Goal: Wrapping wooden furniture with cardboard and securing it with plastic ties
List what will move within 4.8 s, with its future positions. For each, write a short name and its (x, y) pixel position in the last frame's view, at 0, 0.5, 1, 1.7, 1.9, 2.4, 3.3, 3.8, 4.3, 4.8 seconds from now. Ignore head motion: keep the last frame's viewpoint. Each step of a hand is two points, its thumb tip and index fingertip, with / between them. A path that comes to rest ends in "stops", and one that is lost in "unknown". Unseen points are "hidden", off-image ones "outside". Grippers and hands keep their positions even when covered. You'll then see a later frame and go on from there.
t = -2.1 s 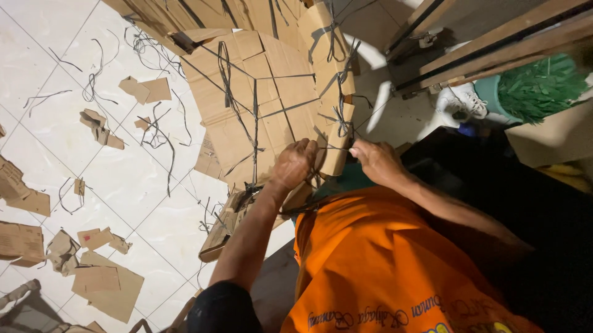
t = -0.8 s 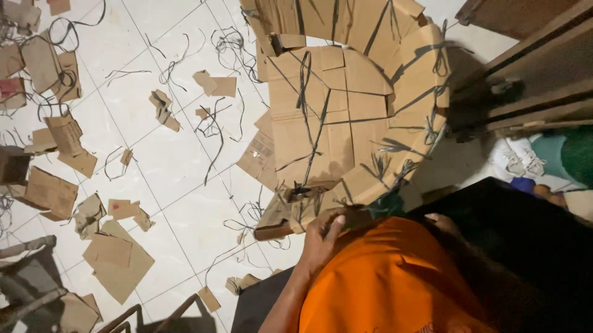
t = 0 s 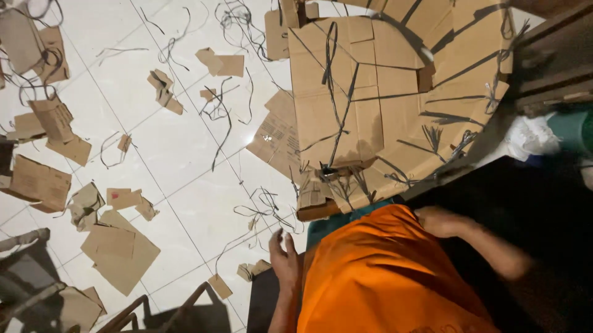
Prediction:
long black plastic tie: (330, 56) (330, 56) (328, 47) (312, 93) (323, 157) (335, 159) (387, 76) (433, 57) (400, 80) (385, 144)
left hand: (290, 237)/(288, 230) (329, 176)/(323, 170) (333, 177)/(323, 177) (331, 177)/(319, 176) (317, 171)/(324, 162) (292, 171)/(310, 173) (290, 139)/(296, 144) (346, 131)/(338, 124) (389, 130)/(393, 134) (389, 144)/(392, 154)
right hand: (415, 220)/(420, 223) (357, 91)/(350, 93) (328, 86)/(327, 75) (337, 113)/(330, 120) (345, 169)/(335, 172) (368, 176)/(359, 160) (501, 46)/(488, 61) (477, 56)/(468, 68) (440, 86)/(432, 96) (400, 143)/(390, 126)

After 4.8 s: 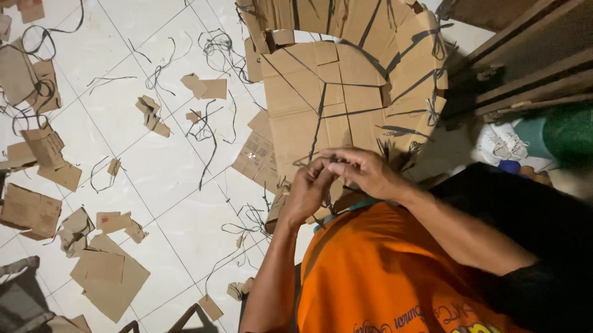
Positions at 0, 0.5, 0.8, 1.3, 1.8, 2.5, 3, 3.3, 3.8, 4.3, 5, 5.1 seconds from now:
long black plastic tie: (326, 163) (337, 168) (328, 170) (236, 218) (173, 233) (167, 169) (181, 75) (207, 55) (215, 27) outside outside outside
left hand: (329, 163)/(333, 171) (324, 178)/(329, 186) (313, 190)/(317, 197) (233, 217)/(235, 220) (164, 238)/(168, 242) (154, 190)/(161, 195) (141, 80)/(146, 87) (159, 46)/(161, 56) (165, 3)/(167, 11) outside outside outside
right hand: (340, 161)/(332, 146) (354, 143)/(350, 150) (348, 143)/(350, 142) (239, 219)/(237, 212) (179, 223)/(183, 231) (176, 152)/(179, 162) (219, 69)/(216, 78) (251, 61)/(247, 67) (262, 48)/(257, 59) (250, 40)/(240, 47) (287, 37)/(278, 46) (286, 41)/(277, 49)

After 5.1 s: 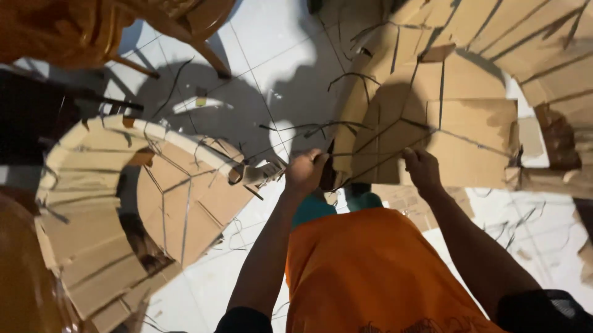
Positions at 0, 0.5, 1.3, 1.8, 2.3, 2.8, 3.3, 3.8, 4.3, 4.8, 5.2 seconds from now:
long black plastic tie: (365, 154) (367, 169) (368, 194) (353, 163) (362, 152) (314, 136) (324, 126) (337, 109) (337, 107) (352, 91) (349, 97)
left hand: (326, 156)/(324, 158) (345, 135)/(345, 137) (396, 155)/(395, 155) (398, 147)/(396, 146) (446, 153)/(448, 162) (346, 167)/(350, 166) (353, 159)/(351, 154) (349, 156)/(346, 151) (350, 149)/(348, 141) (355, 157)/(354, 147) (368, 157)/(364, 148)
right hand: (404, 149)/(403, 161) (394, 197)/(388, 200) (344, 234)/(335, 230) (301, 185)/(295, 177) (288, 152)/(285, 144) (286, 134)/(285, 125) (288, 129)/(290, 121) (308, 125)/(308, 120) (309, 127)/(310, 123) (319, 147)/(323, 158) (315, 155)/(324, 154)

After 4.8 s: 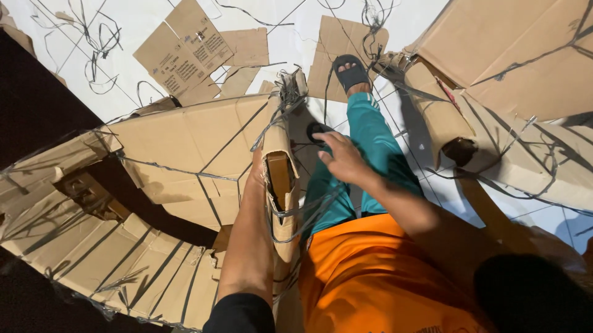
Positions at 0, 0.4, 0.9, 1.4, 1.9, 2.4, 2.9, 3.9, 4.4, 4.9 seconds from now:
long black plastic tie: (295, 211) (298, 202) (279, 216) (284, 218) (290, 205) (302, 213) (301, 224) (295, 242) (291, 237) (293, 233)
left hand: (276, 131)/(283, 137) (259, 135)/(270, 138) (222, 183)/(231, 178) (267, 188)/(252, 167) (262, 166)/(259, 154) (275, 154)/(284, 149) unknown
right hand: (322, 154)/(315, 137) (320, 168)/(309, 162) (319, 212)/(332, 222) (313, 226)/(327, 228) (317, 225)/(328, 229) (326, 223)/(332, 221) (334, 198)/(337, 210) (292, 165)/(286, 152) (288, 168)/(287, 165) (309, 172)/(309, 180)

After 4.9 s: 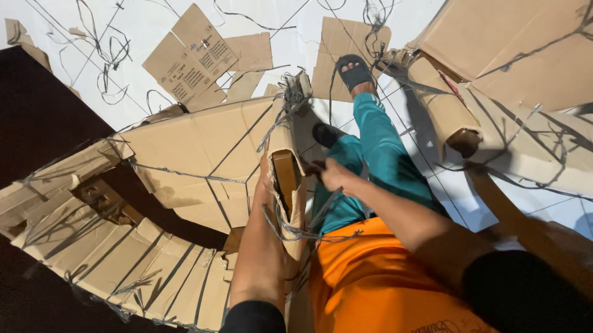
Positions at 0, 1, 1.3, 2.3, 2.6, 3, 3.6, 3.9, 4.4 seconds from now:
long black plastic tie: (296, 231) (311, 225) (311, 231) (304, 219) (278, 237) (308, 208) (304, 200) (309, 208) (249, 219)
right hand: (310, 171)/(311, 178) (340, 194)/(332, 200) (327, 215)/(328, 232) (325, 201)/(340, 216) (324, 200)/(340, 215) (316, 213)/(334, 228) (348, 194)/(368, 198) (356, 186)/(374, 188) (321, 239)/(337, 234)

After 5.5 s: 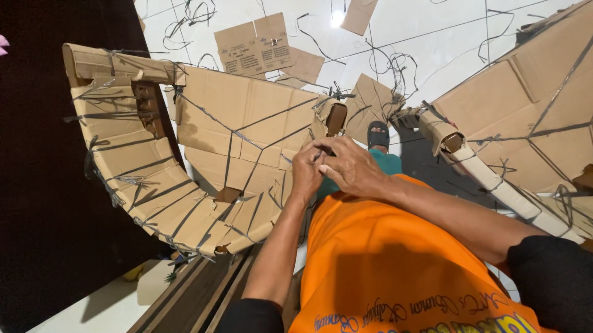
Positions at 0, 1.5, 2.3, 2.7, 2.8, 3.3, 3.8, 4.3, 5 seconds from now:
long black plastic tie: (317, 157) (321, 158) (305, 156) (283, 168) (282, 171) (297, 156) (326, 144) (327, 143) (332, 142)
left hand: (326, 150)/(333, 152) (330, 156)/(334, 151) (318, 147)/(321, 154) (315, 156)/(318, 163) (318, 157)/(321, 163) (314, 152)/(318, 156) (319, 140)/(323, 143) (323, 141)/(326, 142) (325, 141)/(327, 145)
right hand: (318, 166)/(325, 168) (319, 162)/(322, 168) (358, 155)/(356, 148) (326, 136)/(327, 123) (323, 134)/(322, 125) (362, 159)/(362, 163) (345, 157)/(347, 157) (328, 149)/(333, 147) (340, 130)/(336, 122)

